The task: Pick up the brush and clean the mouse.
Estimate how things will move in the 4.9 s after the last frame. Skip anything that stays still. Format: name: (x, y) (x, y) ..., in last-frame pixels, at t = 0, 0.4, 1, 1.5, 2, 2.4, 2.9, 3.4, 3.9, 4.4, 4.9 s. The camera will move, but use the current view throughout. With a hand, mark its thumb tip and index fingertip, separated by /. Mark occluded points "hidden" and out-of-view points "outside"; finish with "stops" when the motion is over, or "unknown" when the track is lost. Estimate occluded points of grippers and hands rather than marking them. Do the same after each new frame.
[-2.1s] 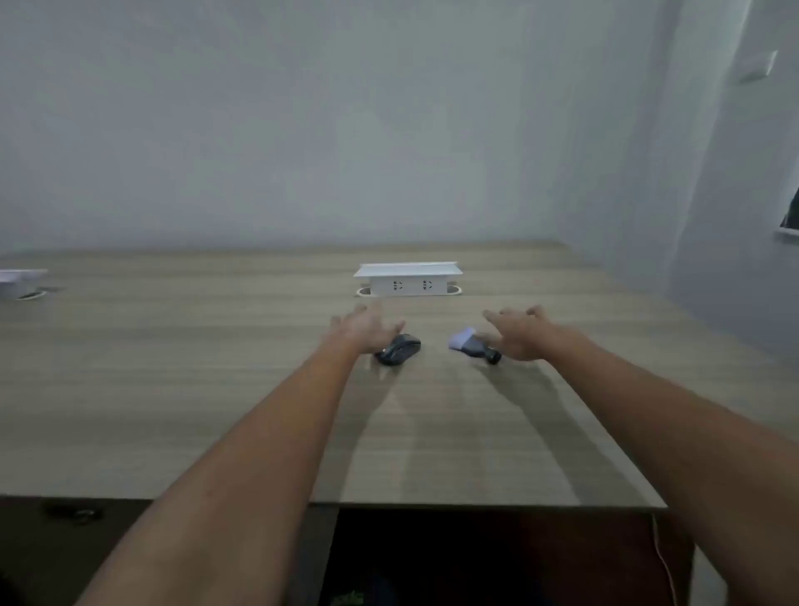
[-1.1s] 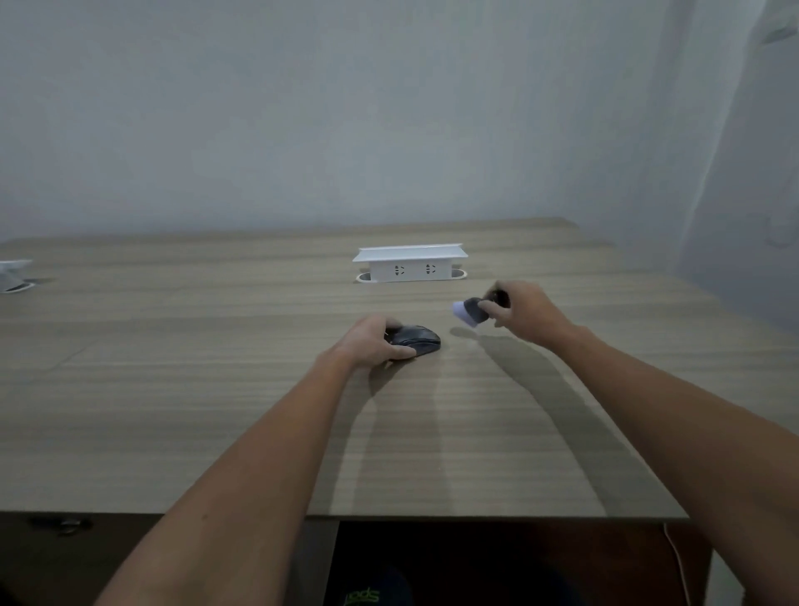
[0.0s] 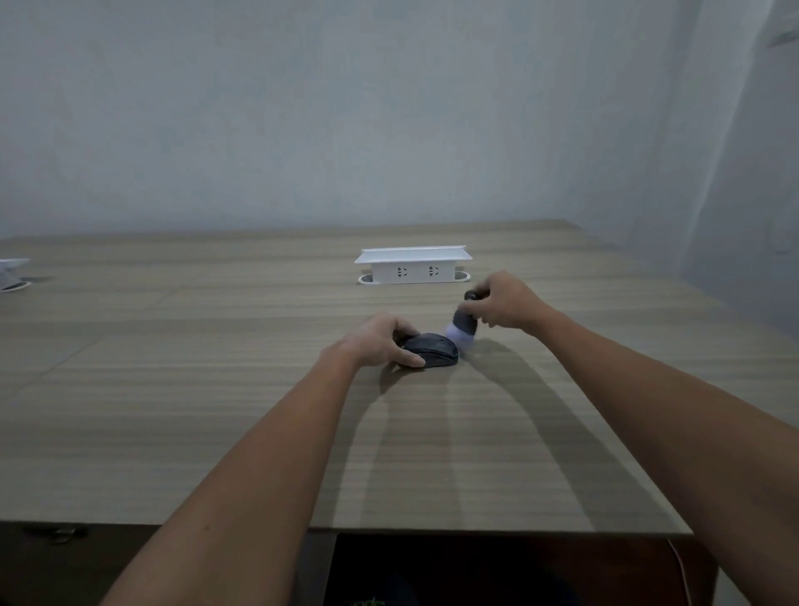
right hand: (466, 311)/(477, 318) (458, 308)/(468, 318) (460, 314)/(471, 321) (463, 311)/(472, 320) (471, 316)/(485, 324) (465, 315)/(472, 323) (463, 310)/(471, 318) (461, 312)/(472, 320) (458, 313)/(465, 321) (461, 314)/(469, 321) (476, 323)/(489, 329)

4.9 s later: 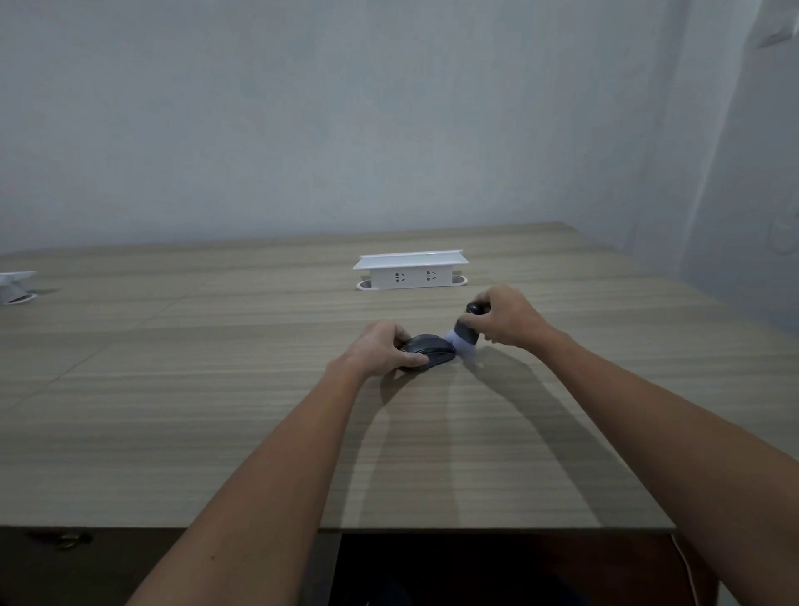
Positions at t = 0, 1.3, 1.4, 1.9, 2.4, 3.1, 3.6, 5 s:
black computer mouse: (427, 351) (423, 348) (418, 349) (422, 346) (415, 350) (410, 348) (420, 346) (409, 347)
black brush with pale bristles: (468, 329) (467, 330) (452, 333) (465, 329) (444, 339) (434, 348) (459, 327) (435, 341)
left hand: (426, 360)/(416, 358) (420, 339)/(417, 336) stops
right hand: (472, 324)/(485, 331) (465, 320)/(474, 327) (457, 321)/(468, 331) (462, 318)/(470, 326) (446, 326)/(453, 336) (435, 335)/(447, 346) (456, 317)/(466, 325) (437, 326)/(450, 339)

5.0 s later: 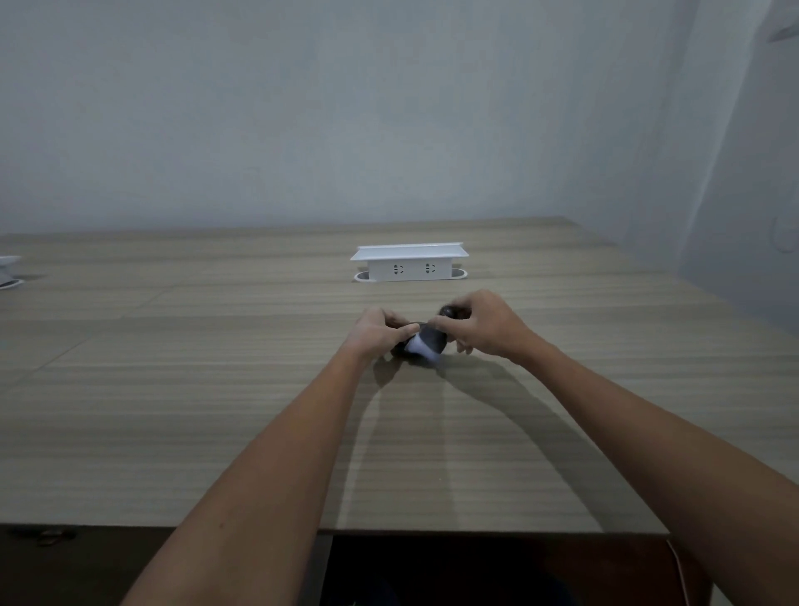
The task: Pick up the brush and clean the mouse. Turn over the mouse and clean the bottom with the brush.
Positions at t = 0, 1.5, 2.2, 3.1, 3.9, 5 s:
black computer mouse: (407, 342) (424, 344) (418, 341) (424, 346) stops
black brush with pale bristles: (434, 336) (455, 315) (445, 311) (443, 317) (456, 316) (463, 321)
left hand: (415, 328)/(413, 329) (401, 330)/(399, 328) (411, 360)/(415, 323) (419, 362)/(415, 330) (424, 364)/(409, 336) (427, 364)/(408, 335)
right hand: (437, 321)/(450, 335) (459, 305)/(467, 317) (450, 299)/(461, 311) (442, 306)/(454, 315) (454, 309)/(461, 317) (467, 312)/(470, 322)

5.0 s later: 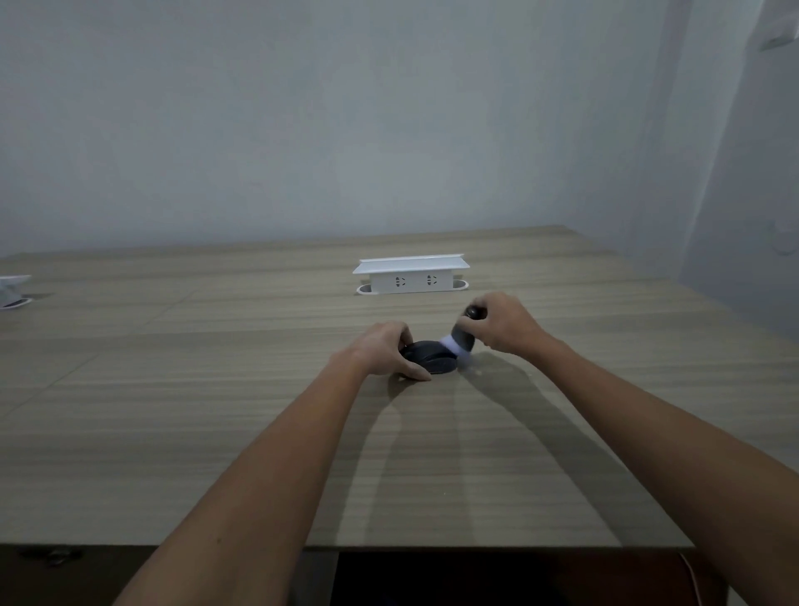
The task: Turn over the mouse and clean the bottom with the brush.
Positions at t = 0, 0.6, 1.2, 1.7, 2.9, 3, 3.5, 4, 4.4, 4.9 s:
black computer mouse: (429, 357) (426, 357) (423, 355) (419, 358) (420, 358) (410, 360) (418, 358) (407, 362) (405, 359) (416, 360)
black brush with pale bristles: (464, 334) (462, 332) (459, 338) (467, 332) (459, 339) (440, 352) (456, 338) (438, 355) (432, 359) (450, 346)
left hand: (430, 377)/(411, 348) (423, 375)/(409, 346) (435, 368)/(406, 343) (414, 344)/(420, 341) stops
right hand: (468, 324)/(472, 334) (467, 322)/(474, 336) (461, 327)/(478, 344) (464, 322)/(473, 333) (455, 332)/(465, 339) (440, 337)/(448, 346) (451, 327)/(456, 333) (436, 341)/(443, 352) (432, 345)/(439, 354) (445, 334)/(453, 342)

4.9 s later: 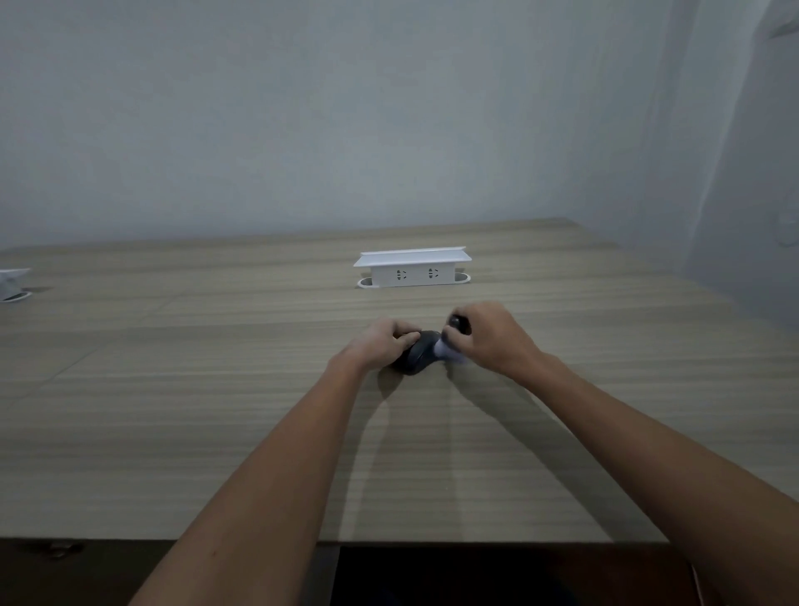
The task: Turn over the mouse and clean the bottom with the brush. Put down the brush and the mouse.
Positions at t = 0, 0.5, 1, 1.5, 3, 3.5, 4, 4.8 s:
black computer mouse: (417, 354) (420, 354) (423, 354) (429, 357) (430, 357) (434, 357) (430, 357) (414, 345)
black brush with pale bristles: (452, 340) (457, 341) (461, 337) (467, 345) (461, 356) (475, 347) stops
left hand: (416, 336)/(424, 337) (414, 335)/(412, 339) (397, 366)/(426, 330) (414, 374)/(425, 337) (417, 370)/(423, 338) (416, 371)/(423, 338) (417, 371)/(417, 337) (424, 348)/(401, 339)
right hand: (447, 328)/(455, 335) (451, 325)/(459, 334) (457, 324)/(462, 331) (468, 329)/(476, 339) (460, 339)/(465, 348) (474, 334)/(472, 338) (476, 332)/(474, 339) (488, 358)/(477, 337)

